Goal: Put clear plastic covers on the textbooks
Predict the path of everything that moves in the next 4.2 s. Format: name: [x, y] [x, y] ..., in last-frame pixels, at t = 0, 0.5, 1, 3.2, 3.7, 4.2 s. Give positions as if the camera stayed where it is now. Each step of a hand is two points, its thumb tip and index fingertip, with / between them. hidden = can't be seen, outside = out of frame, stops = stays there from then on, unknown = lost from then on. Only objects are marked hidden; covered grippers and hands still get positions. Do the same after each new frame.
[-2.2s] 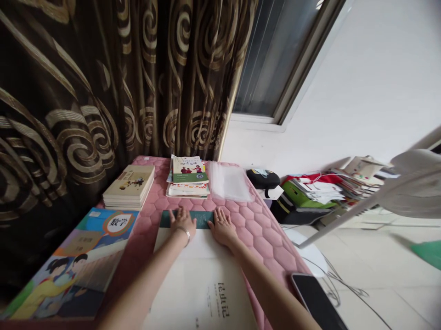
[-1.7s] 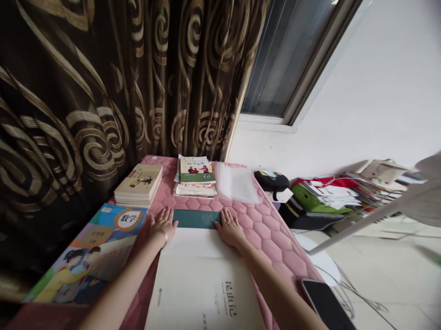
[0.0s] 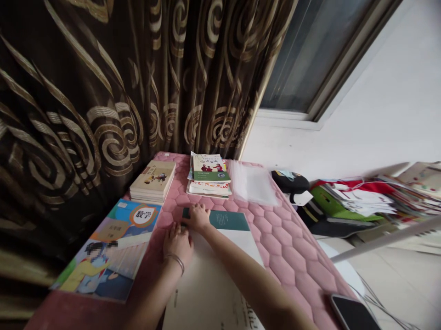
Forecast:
clear plastic book cover: [217, 220] [219, 219] [215, 218] [219, 220] [219, 218] [194, 212]
left hand: [188, 238]/[186, 229] [187, 236]/[187, 227] [239, 243]/[237, 231] [216, 227]/[218, 217] [215, 218]/[212, 206] [193, 215]/[188, 206]
right hand: [182, 216]/[190, 210] [197, 222]/[197, 215] [251, 237]/[241, 235] outside/[231, 318] unknown

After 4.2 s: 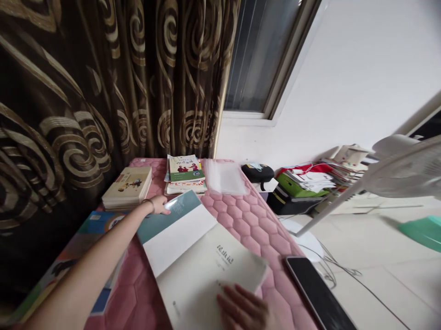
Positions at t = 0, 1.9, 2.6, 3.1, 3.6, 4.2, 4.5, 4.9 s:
teal paperback book: [196, 255] hidden [218, 238] [217, 239] [206, 238] [201, 240] stops
clear plastic book cover: [171, 213] hidden [218, 238] [217, 239] [206, 238] [201, 240] stops

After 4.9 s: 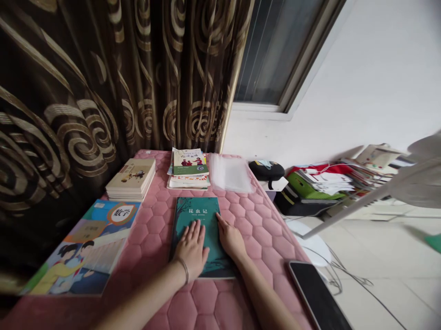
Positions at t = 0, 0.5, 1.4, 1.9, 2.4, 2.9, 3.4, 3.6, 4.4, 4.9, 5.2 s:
teal paperback book: [201, 235] [200, 233] [201, 236] [200, 234] [201, 235] [200, 235] [201, 234] [200, 233] [202, 233] [195, 214] [196, 224]
clear plastic book cover: [201, 235] [200, 233] [200, 236] [200, 234] [201, 235] [199, 235] [200, 234] [200, 234] [201, 234] [195, 211] [196, 224]
left hand: [202, 243]/[201, 223] [189, 256]/[195, 236] [194, 258]/[195, 235] [196, 210]/[194, 198] [197, 244]/[196, 224] [189, 260]/[192, 239] [196, 264]/[193, 237] [197, 265]/[193, 237] [205, 261]/[199, 234] [215, 251]/[215, 244] [188, 257]/[191, 256]
right hand: [220, 222]/[216, 213] [194, 252]/[193, 233] [202, 207]/[205, 197] [203, 207]/[205, 197] [204, 208]/[206, 197] [191, 241]/[192, 224] [218, 233]/[221, 223] [219, 228]/[220, 229] [213, 221]/[216, 221] [202, 226]/[199, 225] [200, 248]/[200, 247]

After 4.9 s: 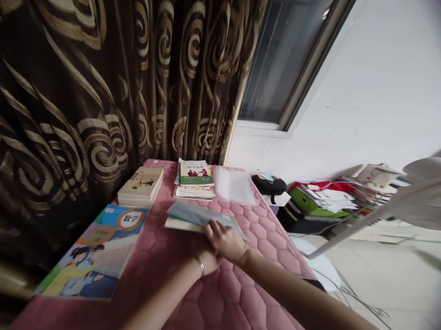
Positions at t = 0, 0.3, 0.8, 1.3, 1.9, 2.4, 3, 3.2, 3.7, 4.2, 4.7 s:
teal paperback book: [203, 223] [204, 233] [205, 236] [206, 241] stops
clear plastic book cover: [203, 220] [204, 233] [205, 236] [207, 241] [206, 241] [208, 233] [203, 192] [202, 193] [203, 195] [205, 202] [205, 202]
left hand: [223, 261]/[223, 254] [196, 265]/[199, 266] [174, 257]/[185, 246] [164, 266]/[184, 254] [168, 264]/[183, 255] [171, 241]/[180, 242] [181, 174]/[182, 173] [182, 173]/[181, 174] [185, 189]/[189, 184] [181, 270]/[194, 249] [179, 267]/[191, 249]
right hand: [212, 234]/[208, 233] [209, 257]/[208, 256] [223, 267]/[217, 258] [240, 271]/[231, 265] [243, 269]/[234, 266] [250, 254]/[241, 251] [227, 178]/[227, 179] [224, 179]/[224, 179] [225, 186]/[226, 180] [237, 272]/[230, 252] [238, 268]/[231, 254]

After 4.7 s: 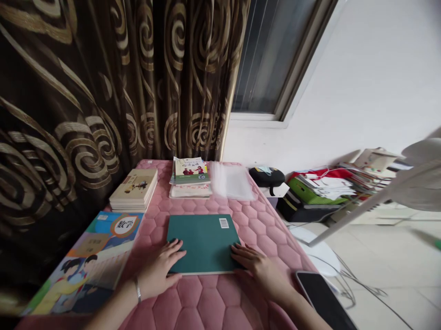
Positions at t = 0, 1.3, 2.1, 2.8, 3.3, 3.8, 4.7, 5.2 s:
teal paperback book: [204, 242] [203, 242] [202, 281] [203, 276] [204, 270] stops
clear plastic book cover: [200, 202] [200, 202] [200, 202] [200, 202] [200, 202] [202, 214] [196, 213] [197, 216]
left hand: [176, 273]/[188, 253] [204, 270]/[210, 257] [186, 317]/[189, 308] [171, 240]/[170, 245] [168, 228]/[164, 231] [180, 211]/[175, 213] [175, 222]/[175, 210] [176, 224]/[176, 211]
right hand: [237, 270]/[229, 255] [228, 254]/[215, 246] [241, 278]/[218, 263] [217, 254]/[202, 240] [188, 256]/[181, 233] stops

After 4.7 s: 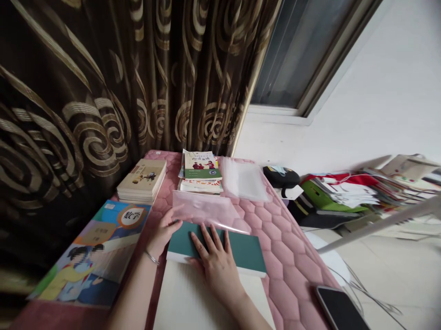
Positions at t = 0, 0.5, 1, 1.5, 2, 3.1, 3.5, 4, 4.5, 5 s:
clear plastic book cover: [208, 212] [208, 215] [210, 210] [211, 207] [212, 207] [218, 207] stops
right hand: [196, 257]/[191, 233] [195, 256]/[191, 233] [214, 243]/[208, 225] [240, 230]/[250, 214] [241, 228]/[246, 217] [245, 227]/[253, 212] [245, 227]/[252, 211] [246, 227]/[252, 212] [246, 227]/[253, 210] [249, 227]/[257, 210]

